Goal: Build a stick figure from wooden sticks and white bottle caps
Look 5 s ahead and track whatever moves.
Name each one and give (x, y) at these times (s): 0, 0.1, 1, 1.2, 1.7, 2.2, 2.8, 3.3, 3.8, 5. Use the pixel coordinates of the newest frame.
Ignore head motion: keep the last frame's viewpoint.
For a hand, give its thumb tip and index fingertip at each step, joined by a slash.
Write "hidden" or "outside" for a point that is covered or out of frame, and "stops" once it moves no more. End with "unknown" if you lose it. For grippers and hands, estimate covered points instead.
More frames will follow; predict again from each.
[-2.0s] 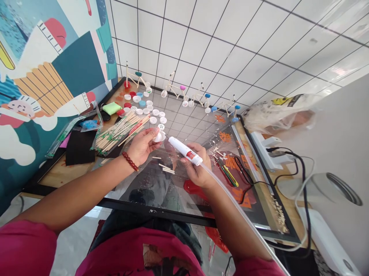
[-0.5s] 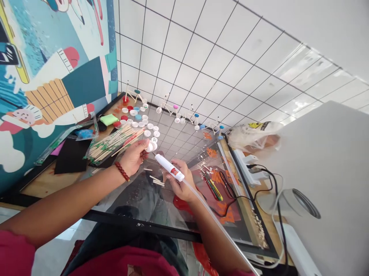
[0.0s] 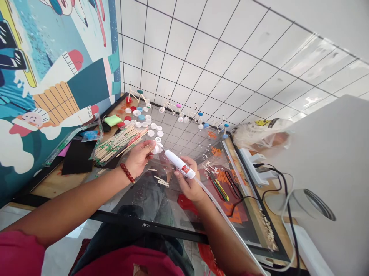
white hot glue gun: (179, 164) (179, 164) (185, 160) (199, 152) (197, 153) (196, 154) (194, 154) (195, 154) (197, 154) (183, 162)
white bottle caps joined on a short stick: (156, 149) (157, 149) (154, 145) (165, 154) (168, 157) (170, 158) (172, 165) (175, 163) (176, 162) (161, 149)
left hand: (157, 142)/(153, 143) (158, 143)/(154, 142) (153, 137)/(151, 142) (162, 145)/(162, 150) (167, 156)/(164, 153) (170, 160)/(162, 149) (169, 160)/(171, 160) (171, 172)/(168, 142) (171, 171)/(170, 143) (160, 148)/(152, 144)
right hand: (175, 173)/(179, 159) (176, 172)/(179, 159) (177, 168)/(183, 158) (178, 165)/(186, 162) (177, 166)/(185, 160) (174, 164)/(185, 160) (176, 171)/(184, 162) (178, 165)/(186, 161) (178, 165)/(185, 162) (178, 172)/(182, 158)

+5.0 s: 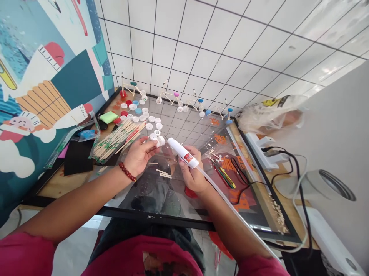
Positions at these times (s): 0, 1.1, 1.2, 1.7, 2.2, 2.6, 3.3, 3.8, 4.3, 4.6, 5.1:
white hot glue gun: (183, 153) (180, 155) (179, 155) (178, 156) (176, 157) (176, 156) (175, 156) (176, 156) (177, 156) stops
white bottle caps joined on a short stick: (160, 142) (154, 139) (154, 139) (153, 139) (153, 139) stops
left hand: (158, 141)/(149, 138) (155, 139)/(144, 135) (155, 140)/(144, 135) (154, 140)/(144, 136) (153, 139)/(144, 135) (152, 138)/(144, 135) (154, 138)/(144, 136) (154, 139)/(144, 136) (156, 140)/(145, 134) (160, 142)/(145, 132) (157, 139)/(144, 130)
right hand: (179, 164)/(181, 150) (177, 165)/(178, 151) (176, 165)/(178, 152) (176, 166)/(176, 154) (175, 166)/(174, 156) (175, 165)/(174, 156) (174, 166)/(174, 155) (175, 165)/(175, 154) stops

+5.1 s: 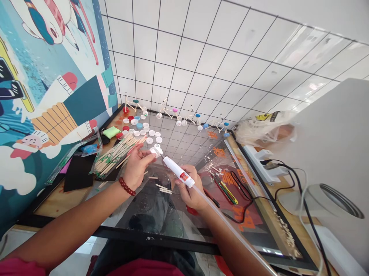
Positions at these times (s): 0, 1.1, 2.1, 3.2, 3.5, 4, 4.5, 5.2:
white hot glue gun: (179, 172) (182, 171) (193, 139) stops
white bottle caps joined on a short stick: (156, 152) (155, 151) (149, 145) (165, 160) (167, 160) (169, 166) (171, 162) (168, 160)
left hand: (157, 154)/(145, 145) (153, 152)/(147, 148) (146, 144)/(144, 139) (161, 167)/(152, 139) (162, 170)/(154, 142) (161, 175)/(153, 158) (161, 169)/(153, 136) (161, 166)/(155, 136)
right hand: (176, 180)/(178, 169) (178, 181)/(180, 167) (189, 148)/(191, 144) (173, 166)/(172, 149) (173, 167)/(171, 154) (174, 169)/(171, 156) (174, 168)/(173, 156) (173, 171)/(173, 153)

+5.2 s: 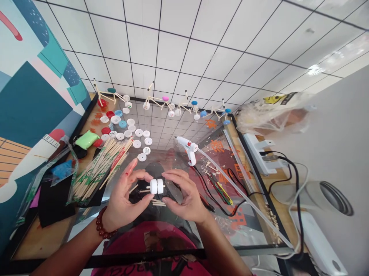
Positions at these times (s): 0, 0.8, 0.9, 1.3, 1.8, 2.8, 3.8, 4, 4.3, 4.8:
left hand: (149, 191)/(137, 159) (149, 193)/(141, 164) (149, 194)/(141, 164) (150, 193)/(142, 163) (151, 192)/(141, 162) (151, 192)/(142, 162) (152, 191)/(136, 168) (149, 191)/(134, 165) (148, 191)/(140, 164) (153, 194)/(139, 165)
right hand: (164, 196)/(162, 178) (163, 194)/(161, 183) (164, 194)/(161, 183) (164, 195)/(160, 183) (163, 194)/(159, 183) (162, 194)/(158, 183) (154, 195)/(154, 185) (155, 196)/(156, 178) (161, 193)/(157, 180) (158, 194)/(157, 185)

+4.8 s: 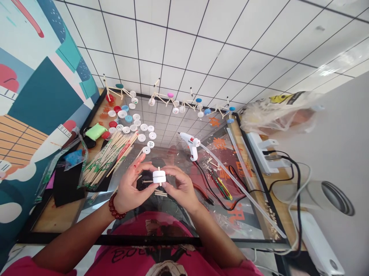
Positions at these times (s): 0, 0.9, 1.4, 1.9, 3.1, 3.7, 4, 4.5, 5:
white bottle caps joined on a short stick: (159, 177) (156, 174) (162, 174) (160, 177) (157, 170) (163, 175) (160, 178) (160, 180) (157, 177)
left hand: (156, 182)/(144, 154) (156, 178)/(145, 150) (154, 179)/(146, 152) (155, 180)/(150, 154) (154, 173)/(146, 151) (156, 182)/(148, 154) (154, 184)/(149, 159) (154, 184)/(150, 160) (154, 181)/(149, 155)
right hand: (161, 182)/(160, 174) (161, 182)/(162, 170) (165, 180)/(165, 172) (162, 182)/(161, 175) (160, 185)/(165, 165) (164, 181)/(165, 170) (163, 182)/(161, 172) (163, 183)/(161, 176) (165, 184)/(169, 166)

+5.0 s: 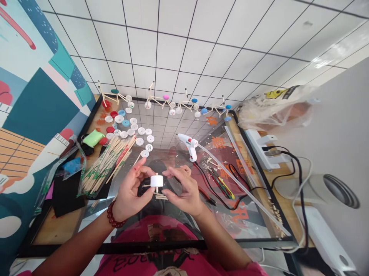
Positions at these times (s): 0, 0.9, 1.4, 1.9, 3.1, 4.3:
white bottle caps joined on a short stick: (157, 181) (159, 182) (160, 182) (157, 180) (159, 180) (164, 176)
left hand: (153, 186)/(147, 160) (155, 174)/(152, 164) (156, 187)/(146, 160) (155, 178)/(154, 167) (155, 187)/(144, 164) (155, 181)/(143, 158)
right hand: (165, 188)/(167, 169) (163, 187)/(160, 176) (162, 188)/(162, 178) (160, 190)/(165, 172) (159, 188)/(160, 181) (165, 187)/(166, 170)

